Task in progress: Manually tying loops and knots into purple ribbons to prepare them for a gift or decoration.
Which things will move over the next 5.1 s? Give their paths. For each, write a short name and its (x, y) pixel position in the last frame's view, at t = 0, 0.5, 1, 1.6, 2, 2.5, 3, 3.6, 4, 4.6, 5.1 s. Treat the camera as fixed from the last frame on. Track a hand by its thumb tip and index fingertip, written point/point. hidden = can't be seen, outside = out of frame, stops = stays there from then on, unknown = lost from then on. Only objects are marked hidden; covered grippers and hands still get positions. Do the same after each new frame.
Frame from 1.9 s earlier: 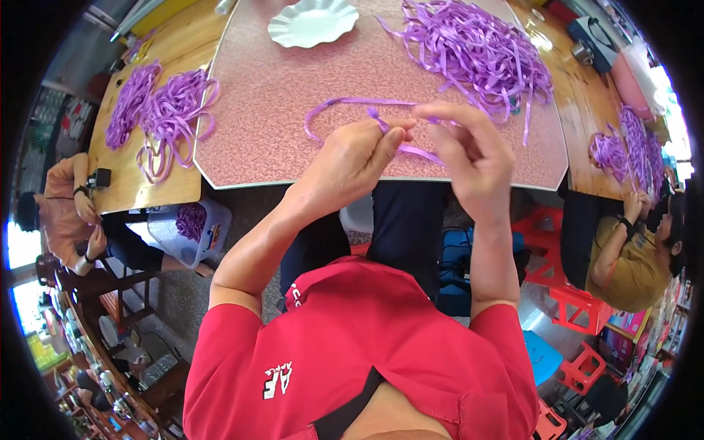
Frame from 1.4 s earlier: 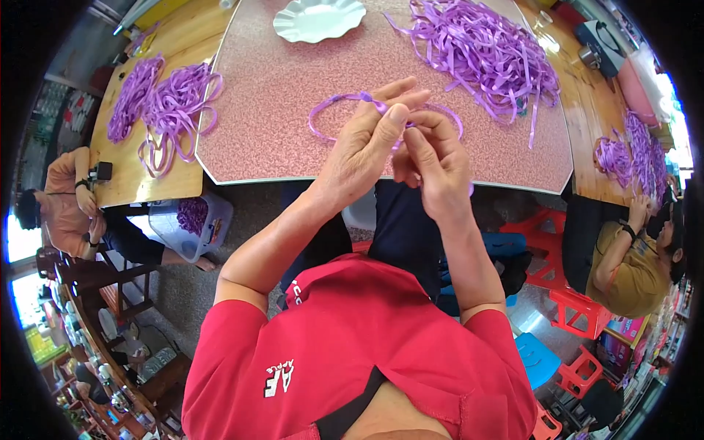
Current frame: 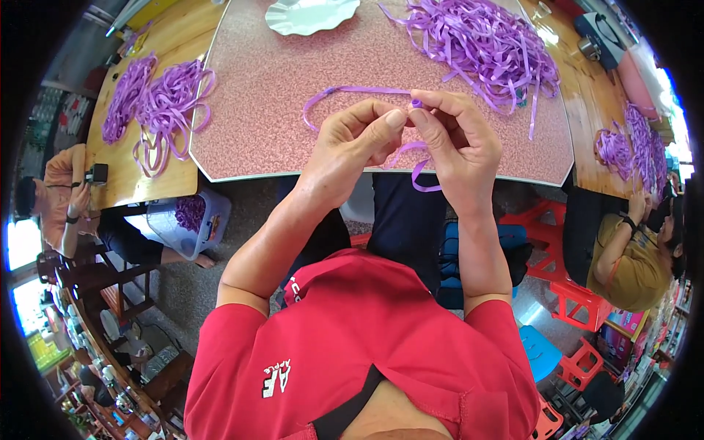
purple ribbon: (418, 148) (415, 145) (415, 144) (413, 148) (412, 148) (413, 166) (403, 170) (407, 182) (400, 169) (397, 161) (390, 127)
left hand: (399, 115)/(406, 121) (389, 108)/(397, 111) (398, 119)/(405, 118) (400, 123)/(402, 120) (396, 119)/(399, 117) (394, 111)/(398, 107) (397, 117)/(394, 115) (395, 143)/(383, 131) (397, 143)/(388, 135) (363, 94)/(385, 117) (321, 106)/(306, 103)
right hand: (417, 116)/(418, 95) (422, 128)/(417, 108) (427, 126)/(423, 110) (421, 127)/(417, 113) (416, 127)/(413, 113) (409, 117)/(405, 106) (415, 121)/(409, 106) (402, 131)/(394, 115) (403, 144)/(399, 132) (418, 136)/(416, 95) (474, 95)/(482, 80)

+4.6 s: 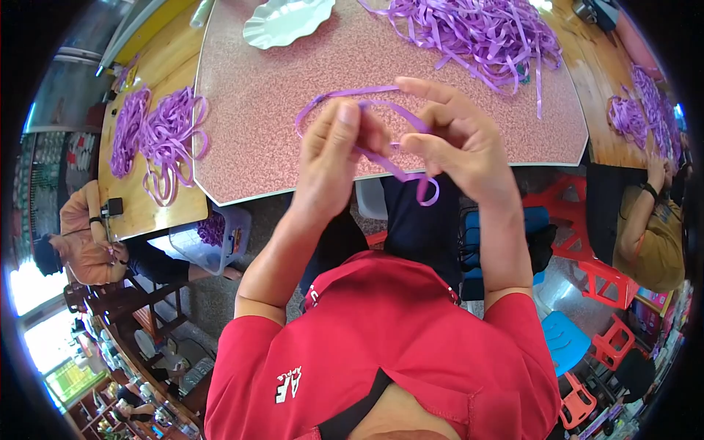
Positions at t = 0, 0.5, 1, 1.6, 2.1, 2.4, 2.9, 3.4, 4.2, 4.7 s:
purple ribbon: (394, 168) (389, 125) (379, 127) stops
purple ribbon: hidden hidden (494, 51) (449, 85) (445, 101) (441, 106) (413, 85) (420, 88) (369, 91) (374, 92)
left hand: (344, 104)/(373, 124) (315, 116)/(300, 115) (361, 99)/(351, 83) (405, 80)/(397, 74) (306, 29)/(285, 22) (342, 39)/(330, 33) (366, 59)/(372, 76) (381, 76)/(379, 96) (354, 94)/(356, 89) (370, 110)/(370, 101)
right hand: (411, 139)/(403, 94) (473, 79)/(479, 62) (482, 36)/(485, 31) (426, 82)/(420, 66) (399, 37)/(400, 33) (393, 47)/(392, 40) (381, 72)/(378, 61) (393, 77)/(390, 70) (381, 102)/(376, 95) (385, 91)/(378, 97)

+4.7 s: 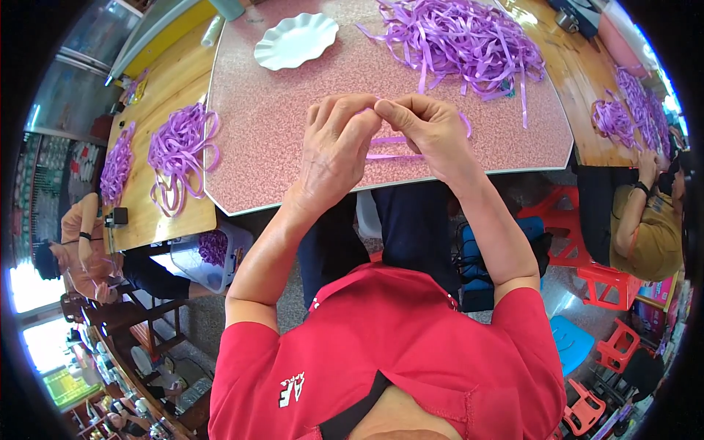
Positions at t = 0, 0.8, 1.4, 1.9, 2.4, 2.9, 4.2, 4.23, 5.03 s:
purple ribbon: (376, 108) (373, 119) (378, 106) (374, 105) (376, 111) (380, 110) (382, 97) (381, 97) (403, 101)
left hand: (373, 124)/(373, 115) (359, 102)/(366, 99) (372, 112)/(372, 108) (364, 109)/(366, 104) (367, 110)/(373, 109) (373, 117)/(372, 100) (380, 111)/(369, 105) (380, 110)/(369, 105) (358, 59)/(360, 60)
right hand: (385, 106)/(379, 113) (384, 117)/(384, 109) (390, 108)/(390, 100) (387, 101)/(380, 105) (386, 106)/(379, 113) (392, 100)/(383, 106) (393, 101)/(382, 100) (393, 100)/(382, 99) (370, 53)/(367, 56)

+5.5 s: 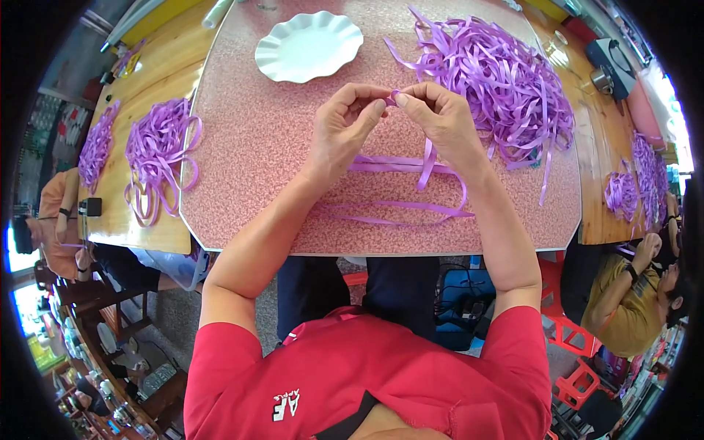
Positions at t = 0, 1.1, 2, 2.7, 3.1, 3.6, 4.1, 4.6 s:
left hand: (384, 104)/(386, 91) (387, 110)/(386, 107) stops
right hand: (401, 98)/(398, 99) (402, 110)/(398, 104) stops

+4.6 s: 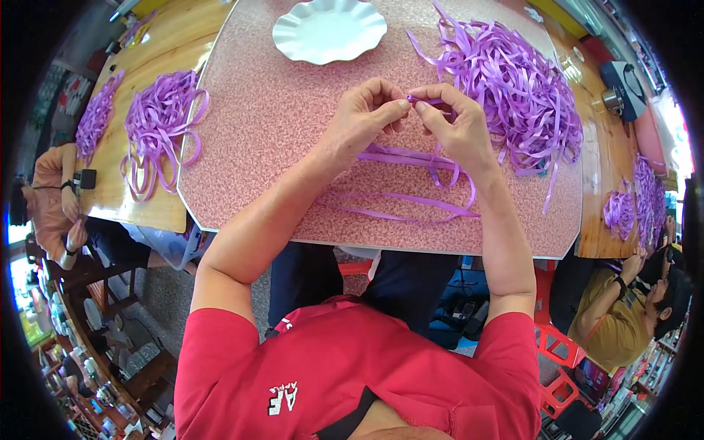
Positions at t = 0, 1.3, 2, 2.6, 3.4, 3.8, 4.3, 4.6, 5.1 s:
purple ribbon: (436, 154) (437, 150) (434, 148) (432, 152) (433, 162) (434, 158) (440, 158) (506, 178) (518, 157)
left hand: (407, 101)/(403, 103) (416, 108)/(414, 108) (422, 114)/(418, 113) (424, 116)/(419, 113) (433, 136)/(432, 122) (426, 142)/(418, 140) (441, 149)/(441, 140) (482, 196)/(499, 165) (425, 114)/(423, 108)
right hand: (421, 106)/(414, 98) (435, 111)/(431, 106) (435, 116)/(433, 111) (442, 118)/(441, 119) (443, 128)/(442, 132) (453, 131)/(453, 133) (493, 138)/(485, 136) (541, 153)/(530, 145) (633, 216)/(630, 204)

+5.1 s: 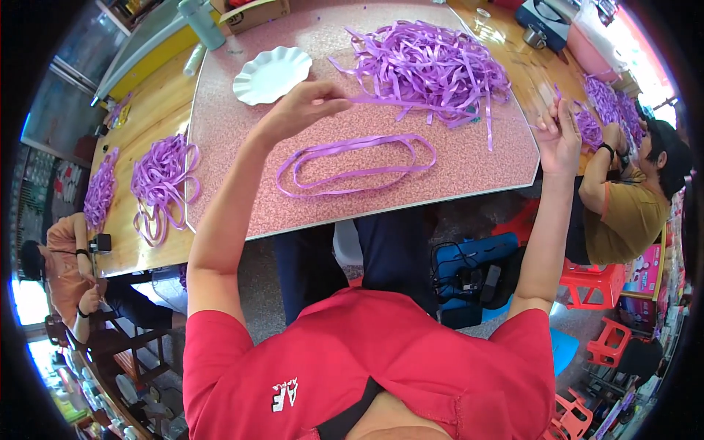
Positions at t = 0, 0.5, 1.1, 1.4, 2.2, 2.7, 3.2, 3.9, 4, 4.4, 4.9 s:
purple ribbon: (429, 107) (409, 149) (392, 140) (390, 141) (395, 170) (391, 171) (387, 165) (386, 151) (391, 160) (397, 169) (398, 170)
left hand: (347, 107)/(347, 105) (322, 145)/(321, 146) (314, 118)/(329, 138) (340, 122)/(347, 160) (331, 133)/(338, 135) (354, 141)/(349, 137) (335, 117)/(346, 124) (348, 138)/(345, 135) (348, 137)/(344, 133) (345, 135)/(345, 125) (345, 139)/(343, 127)
right hand: (566, 106)/(556, 97) (479, 100)/(491, 81) (358, 138)/(356, 130) (360, 141)/(356, 132) (363, 129)/(361, 130) (362, 124)/(360, 134) (359, 135)/(356, 127) (359, 131)/(358, 128) (358, 130)/(355, 129) (363, 123)/(357, 129) (358, 128)/(353, 134)

